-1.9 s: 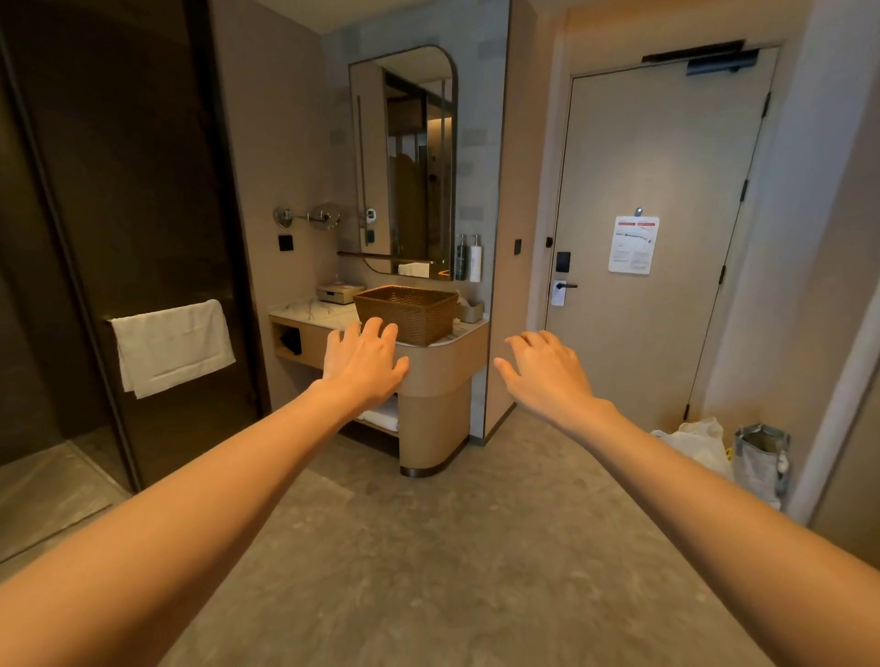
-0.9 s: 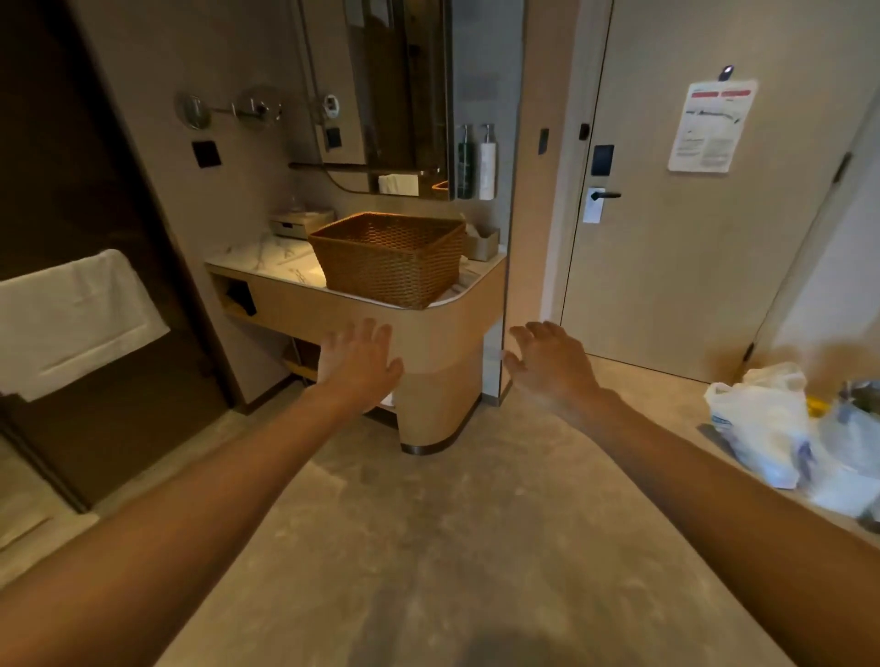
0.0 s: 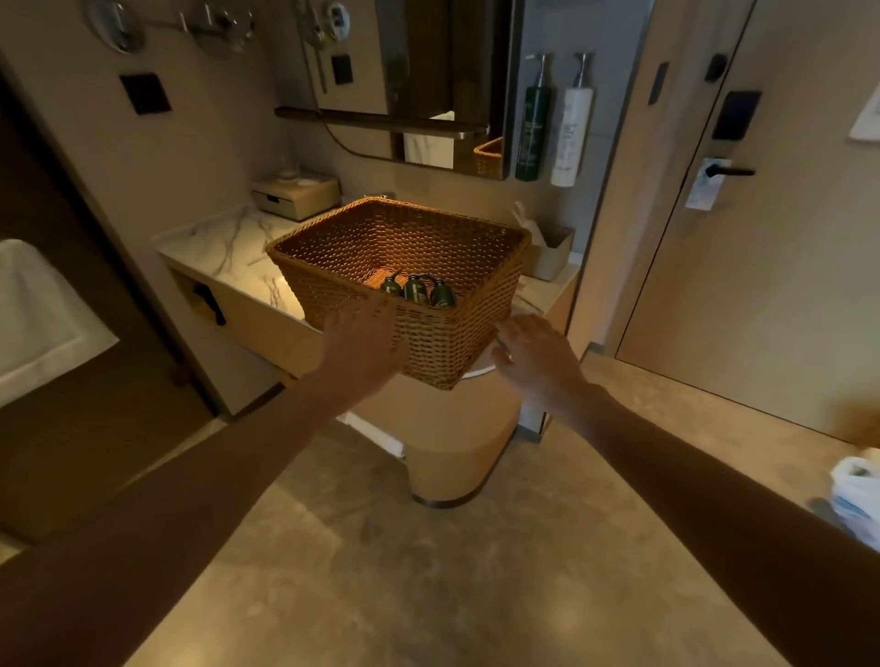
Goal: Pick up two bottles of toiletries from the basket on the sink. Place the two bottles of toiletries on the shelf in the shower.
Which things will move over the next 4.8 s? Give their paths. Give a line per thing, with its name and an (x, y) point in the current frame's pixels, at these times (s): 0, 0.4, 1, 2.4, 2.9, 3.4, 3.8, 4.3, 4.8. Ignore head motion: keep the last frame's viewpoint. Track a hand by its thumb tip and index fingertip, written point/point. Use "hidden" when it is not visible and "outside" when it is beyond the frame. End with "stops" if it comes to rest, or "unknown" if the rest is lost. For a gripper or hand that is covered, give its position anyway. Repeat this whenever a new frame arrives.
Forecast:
dark green pump bottle: (392, 289) (392, 289) (390, 321) (368, 258) (348, 196) (312, 254) (190, 470) outside outside
dark green pump bottle: (441, 296) (441, 296) (441, 296) (438, 294) (430, 160) (487, 165) (379, 329) outside outside
left hand: (404, 337)/(390, 317) (411, 259)/(397, 239) (404, 298)/(391, 290) (380, 245)/(360, 222) (366, 189)/(329, 152) (350, 242)/(278, 192) (234, 438)/(122, 411) outside outside
right hand: (493, 345)/(498, 331) (471, 249)/(473, 239) (440, 258)/(439, 243) (425, 287)/(436, 285) (414, 180)/(413, 155) (439, 190)/(415, 154) (331, 336)/(299, 298) outside outside

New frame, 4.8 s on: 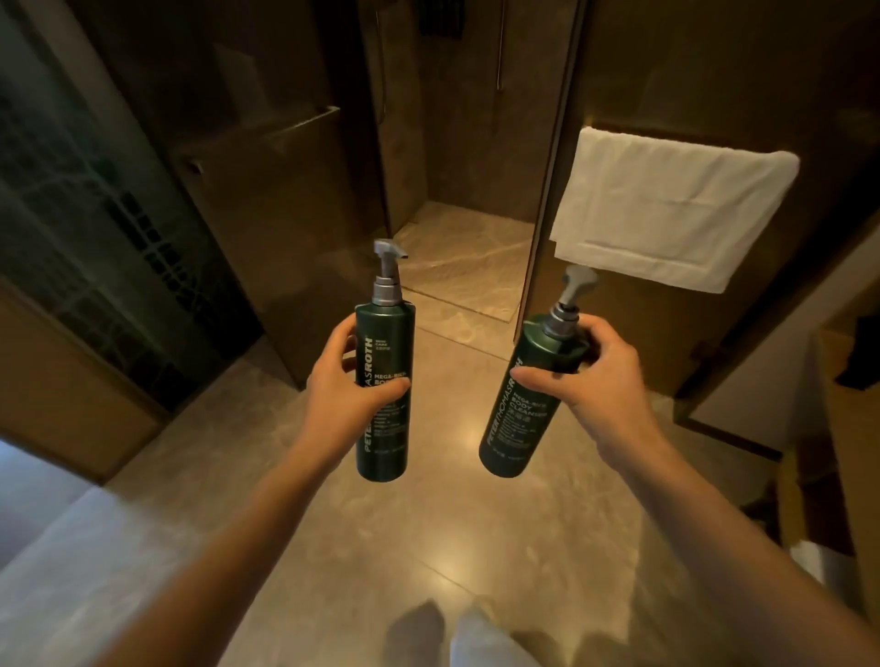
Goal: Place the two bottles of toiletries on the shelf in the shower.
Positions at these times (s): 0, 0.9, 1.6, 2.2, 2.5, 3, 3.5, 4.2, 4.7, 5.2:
dark green pump bottle: (385, 375) (396, 190) (413, 122) (402, 77) (388, 75) (328, 37) outside outside outside outside
dark green pump bottle: (532, 385) (464, 135) (468, 75) (450, 44) (442, 42) (384, 13) outside outside outside outside
left hand: (409, 383)/(372, 313) (404, 141)/(388, 110) (426, 69)/(407, 49) (415, 27)/(399, 9) (413, 21)/(392, 5) outside outside outside outside outside
right hand: (514, 371)/(545, 314) (450, 114)/(472, 97) (458, 54)/(469, 41) (442, 17)/(452, 8) (436, 11)/outside outside outside outside outside outside

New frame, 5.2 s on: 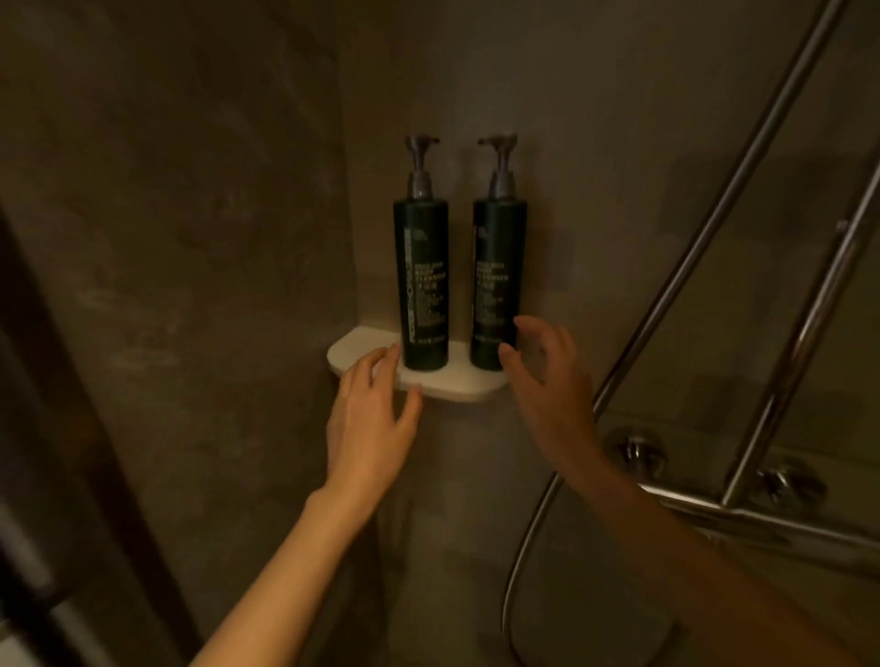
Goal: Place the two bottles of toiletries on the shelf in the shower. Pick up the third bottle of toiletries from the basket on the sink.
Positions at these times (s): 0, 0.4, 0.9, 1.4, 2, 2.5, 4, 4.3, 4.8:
left hand: (418, 384)/(397, 336) outside/(340, 621) outside unknown
right hand: (504, 345)/(515, 318) (445, 625)/(443, 589) outside outside outside unknown

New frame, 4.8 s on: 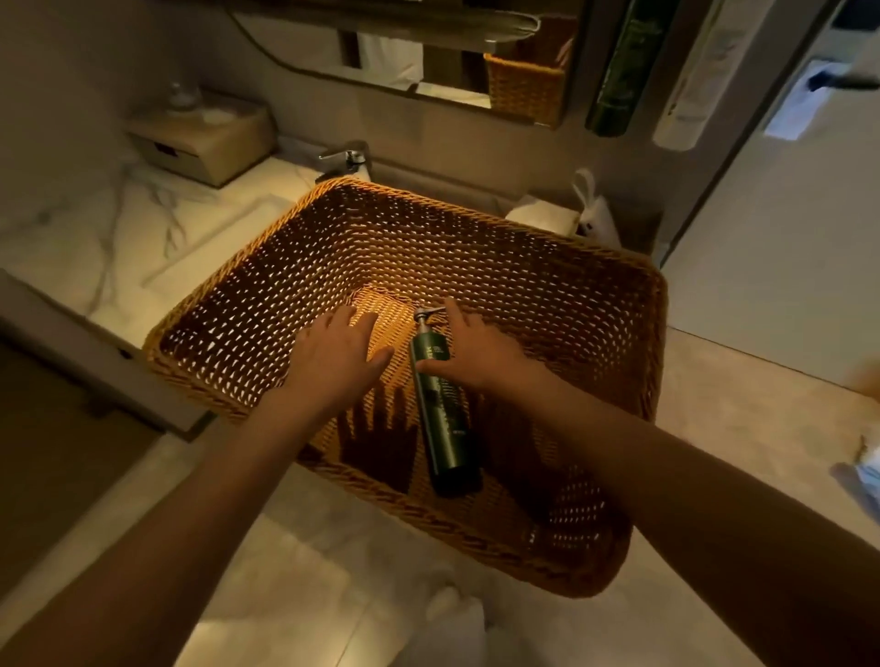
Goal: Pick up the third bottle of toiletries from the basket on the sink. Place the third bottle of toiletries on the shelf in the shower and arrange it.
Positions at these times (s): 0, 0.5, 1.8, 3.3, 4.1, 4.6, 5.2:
left hand: (394, 346)/(374, 304) (383, 339)/(355, 304) outside outside unknown
right hand: (417, 365)/(451, 292) (413, 372)/(433, 348) unknown

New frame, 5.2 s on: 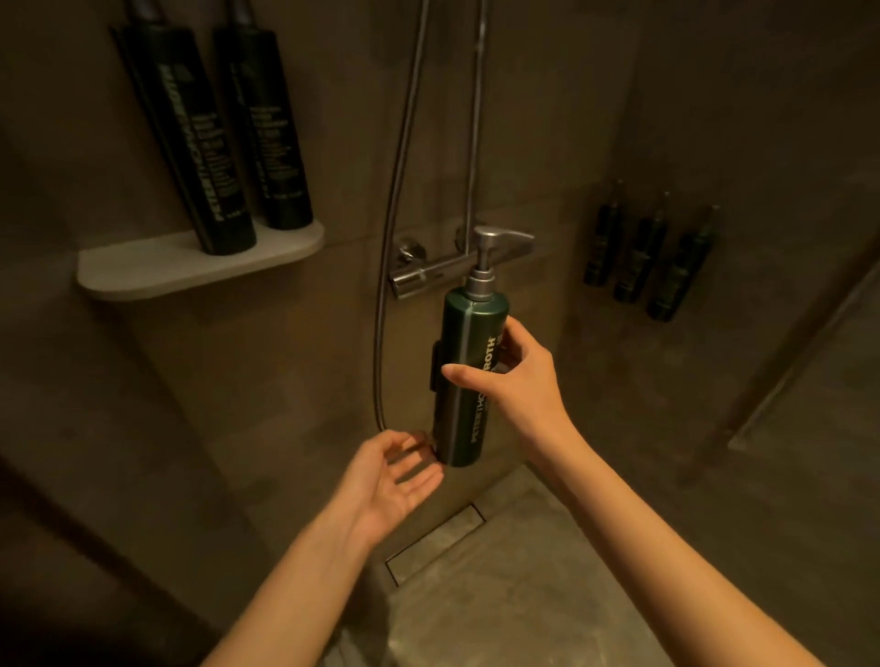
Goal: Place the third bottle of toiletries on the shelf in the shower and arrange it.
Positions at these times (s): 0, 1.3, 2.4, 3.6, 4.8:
dark green pump bottle: (190, 127) (190, 127) (194, 136) (195, 149) (190, 149)
dark green pump bottle: (467, 364) (82, 145) (71, 150) (85, 145) (95, 143)
left hand: (414, 438)/(426, 437) (166, 213)/(84, 184) (169, 235)/(60, 199) (182, 196)/(51, 157) (166, 194)/(63, 144)
right hand: (444, 370)/(470, 319) (41, 131)/(43, 35) (214, 194)/(236, 121) (183, 188)/(218, 125) (190, 185)/(213, 122)

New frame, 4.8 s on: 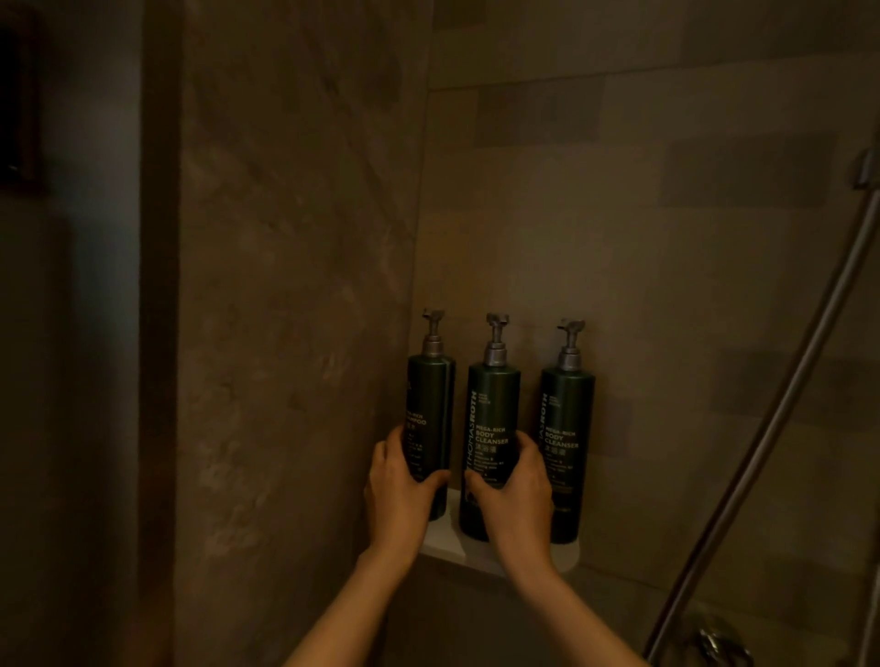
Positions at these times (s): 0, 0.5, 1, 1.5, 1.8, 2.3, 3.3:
left hand: (450, 470)/(413, 420) (447, 470)/(417, 418) (444, 470)/(412, 420) (508, 468)/(465, 414) stops
right hand: (468, 471)/(512, 427) (468, 473)/(509, 430) (468, 474)/(509, 431) (521, 470)/(584, 436) (526, 468)/(578, 437) (528, 472)/(566, 432) (526, 485)/(558, 453)

